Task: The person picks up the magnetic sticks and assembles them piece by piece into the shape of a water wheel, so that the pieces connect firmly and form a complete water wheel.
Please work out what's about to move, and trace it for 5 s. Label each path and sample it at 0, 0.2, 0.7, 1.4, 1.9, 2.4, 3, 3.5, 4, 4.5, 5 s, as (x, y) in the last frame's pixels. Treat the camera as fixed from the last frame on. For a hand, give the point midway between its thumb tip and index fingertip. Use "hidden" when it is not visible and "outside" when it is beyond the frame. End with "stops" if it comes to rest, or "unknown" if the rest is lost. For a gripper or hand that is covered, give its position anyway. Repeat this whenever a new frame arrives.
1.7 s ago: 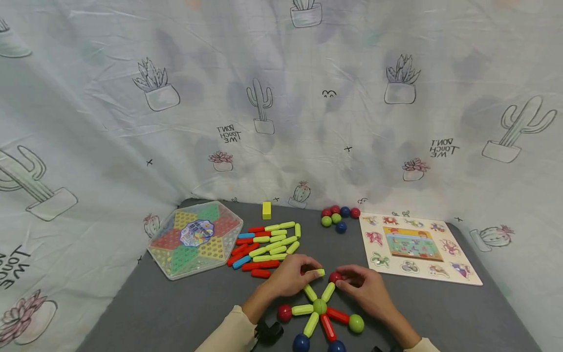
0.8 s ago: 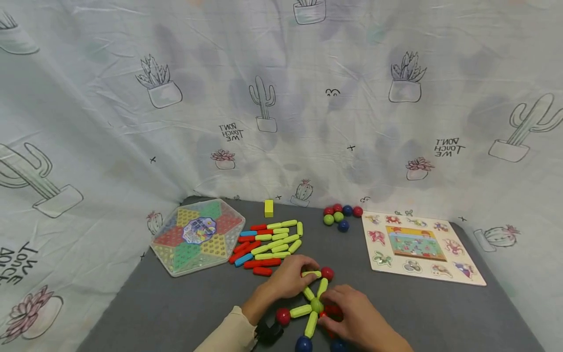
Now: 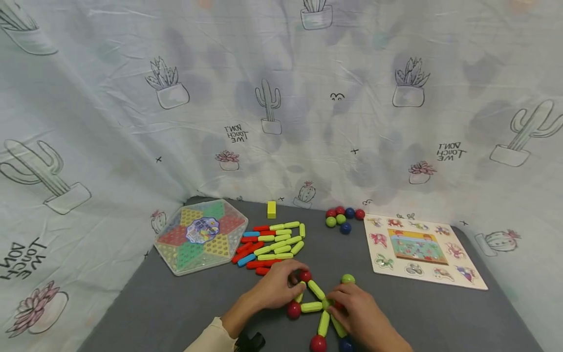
lime green magnetic stick: (299, 294) (302, 303) (305, 311) (301, 320) (299, 325) (299, 325) (300, 327) (300, 332) (300, 335) (326, 348) (338, 349)
red magnetic stick: (263, 271) (263, 271) (263, 271) (263, 271) (271, 271) (299, 285) (299, 289) (301, 294) (299, 296) (304, 315) (308, 324)
left hand: (305, 282) (302, 287) (299, 294) (263, 268) (273, 274) (298, 286) (300, 297) (302, 303) (301, 289) (301, 297) (285, 285)
right hand: (324, 310) (327, 310) (327, 311) (324, 318) (322, 320) (321, 319) (318, 280) (306, 284) (315, 308) (330, 323) (332, 319)

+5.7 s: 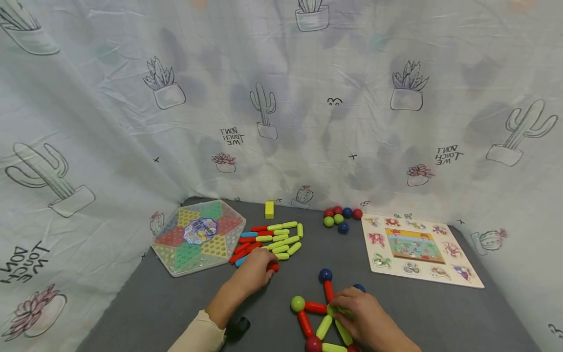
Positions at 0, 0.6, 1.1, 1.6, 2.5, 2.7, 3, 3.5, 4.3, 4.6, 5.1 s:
red magnetic stick: (305, 325) (305, 325) (305, 324) (305, 326) (305, 330) (304, 333) (308, 339) (340, 347) (336, 345) stops
red magnetic stick: (274, 267) (272, 249) (287, 258) (306, 285) (306, 292) (305, 292) (304, 295) (309, 321) (303, 325) stops
red magnetic stick: (254, 264) (254, 264) (254, 264) (254, 264) (254, 264) (254, 264) (254, 264) (263, 270) (277, 279) (295, 281) (298, 286)
left hand: (274, 269) (273, 252) (290, 263) (307, 291) (306, 300) (305, 293) (308, 291) (294, 304) (277, 284) (294, 280) (299, 289)
right hand: (329, 320) (329, 319) (328, 320) (327, 318) (315, 288) (318, 303) (326, 324) (330, 315) (322, 312) stops

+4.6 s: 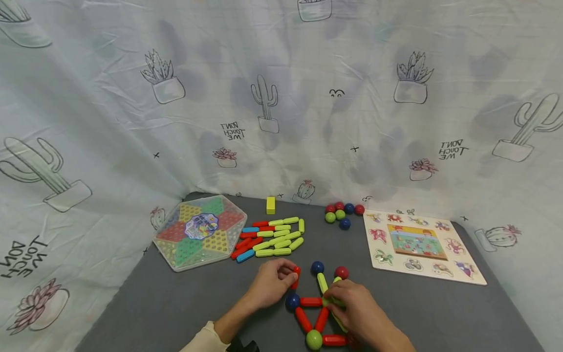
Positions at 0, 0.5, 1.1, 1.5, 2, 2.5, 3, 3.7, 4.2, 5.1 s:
red magnetic stick: (334, 340) (334, 340) (332, 329) (331, 328) (335, 330) hidden hidden hidden hidden hidden
red magnetic stick: (304, 321) (304, 321) (304, 319) (302, 317) (302, 322) (340, 339) (345, 339) (344, 342) stops
red magnetic stick: (296, 278) (299, 283) (296, 282) (293, 282) (291, 287) (310, 315) (314, 319) (313, 322) (313, 322) (315, 329)
lime green magnetic stick: (265, 252) (265, 252) (265, 252) (265, 252) (265, 252) (265, 252) (270, 253) (276, 253) (279, 248) (306, 290)
left hand: (295, 277) (300, 285) (295, 287) (291, 282) (291, 280) (299, 298) (287, 268) (277, 256) (281, 251) (306, 298)
right hand: (322, 309) (322, 308) (305, 270) (296, 273) (307, 294) (331, 308) (332, 307) (330, 308) (330, 308) (317, 289)

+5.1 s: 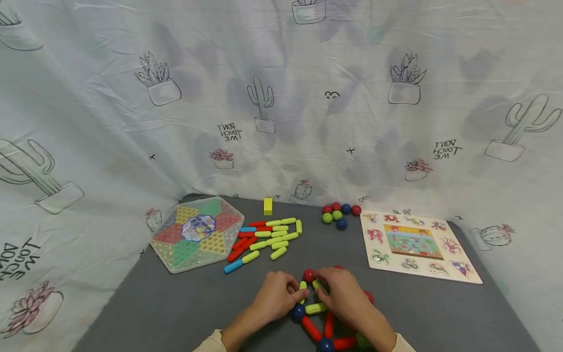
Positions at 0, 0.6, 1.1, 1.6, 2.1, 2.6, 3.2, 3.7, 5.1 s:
magnetic stick and ball wheel: (329, 307) (327, 307) (336, 300) (336, 301) (335, 301) (334, 301) (333, 302) (332, 299) (329, 278)
lime green magnetic stick: hidden hidden (338, 272) (338, 273) (337, 273) (336, 273) (331, 272) (330, 270) (329, 253)
red magnetic stick: (345, 343) (345, 344) hidden hidden hidden hidden hidden hidden (353, 301)
red magnetic stick: (311, 330) (310, 332) (336, 339) (338, 340) (338, 340) (337, 340) (339, 341) (335, 338) (329, 311)
lime green magnetic stick: (303, 290) (301, 293) (308, 311) (310, 314) (310, 314) (308, 314) (309, 318) (306, 314) (304, 289)
lime green magnetic stick: (279, 252) (279, 252) (279, 252) (280, 254) (282, 255) (307, 276) (309, 282) (308, 278) (306, 261)
left hand: (302, 298) (303, 287) (303, 294) (283, 259) (280, 257) (306, 276) (308, 285) (307, 280) (301, 269)
right hand: (313, 289) (315, 299) (332, 310) (333, 310) (332, 310) (331, 309) (329, 308) (338, 300) (347, 274)

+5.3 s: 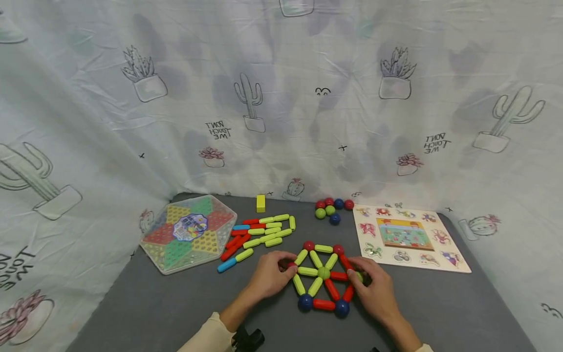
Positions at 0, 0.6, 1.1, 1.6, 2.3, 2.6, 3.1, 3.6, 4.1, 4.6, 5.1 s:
red magnetic stick: (348, 293) (348, 289) (348, 289) (348, 289) (348, 289) (348, 290) (344, 296) (339, 303) stops
red magnetic stick: (324, 305) (323, 301) (323, 302) (324, 301) (323, 302) (323, 302) (316, 306) (311, 311) stops
light blue magnetic stick: (226, 265) (226, 265) (231, 272) (236, 278) (251, 268) (290, 257) (321, 263) (319, 269) stops
dark blue magnetic ball: (335, 219) (335, 219) (335, 219) (335, 219) (335, 219) (335, 219) (335, 219) (335, 219) (335, 219) (335, 220) (325, 250)
left hand: (295, 266) (293, 264) (251, 267) (229, 275) (252, 271) (291, 264) (322, 271) (319, 277) stops
right hand: (346, 268) (349, 268) (348, 268) (348, 268) (349, 268) (348, 269) (346, 274) (348, 256) (339, 215) (336, 219) (328, 248)

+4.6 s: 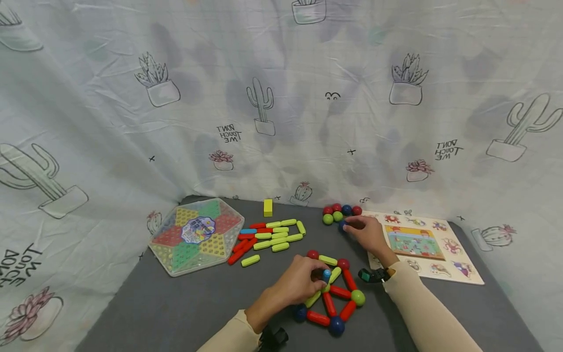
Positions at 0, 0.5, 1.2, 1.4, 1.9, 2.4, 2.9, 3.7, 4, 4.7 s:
magnetic stick and ball wheel: (325, 288) (325, 288) (325, 287) (325, 287) (325, 287) (325, 287) (325, 287) (322, 307) (326, 314) (326, 313)
lime green magnetic stick: (328, 260) (323, 259) (324, 258) (327, 259) (327, 259) (327, 259) (328, 260) (345, 290) (349, 297) (350, 298)
red magnetic stick: (350, 280) (350, 279) (350, 280) (349, 280) (349, 280) (349, 280) (350, 280) (353, 324) (358, 332) (358, 330)
red magnetic stick: (347, 311) (347, 311) (347, 310) (347, 310) (347, 310) (347, 310) (347, 311) (328, 345) hidden hidden
red magnetic stick: (318, 319) (318, 318) (318, 318) (318, 318) (318, 318) (318, 318) (317, 318) (297, 327) (300, 332) (299, 331)
lime green magnetic stick: hidden hidden hidden hidden (302, 265) (302, 265) (303, 264) (317, 276) (322, 282) (322, 282)
light blue magnetic stick: (326, 275) (327, 275) (327, 278) (326, 280) (326, 280) (326, 280) (326, 280) (325, 303) (329, 310) (329, 310)
dark blue magnetic ball: (343, 226) (333, 256) (329, 268) (330, 269) (330, 269) (330, 269) (330, 270) (330, 293) (335, 301) (336, 301)
lime green magnetic stick: (251, 261) (251, 261) (251, 261) (251, 261) (252, 261) (254, 261) (291, 265) (303, 266) (308, 272) (308, 272)
left hand: (328, 285) (328, 285) (327, 286) (316, 277) (254, 260) (255, 264) (292, 267) (303, 275) (307, 280) (307, 280)
right hand: (343, 224) (336, 254) (335, 266) (347, 270) (361, 285) (361, 286) (358, 290) (368, 295) (358, 236) (338, 213)

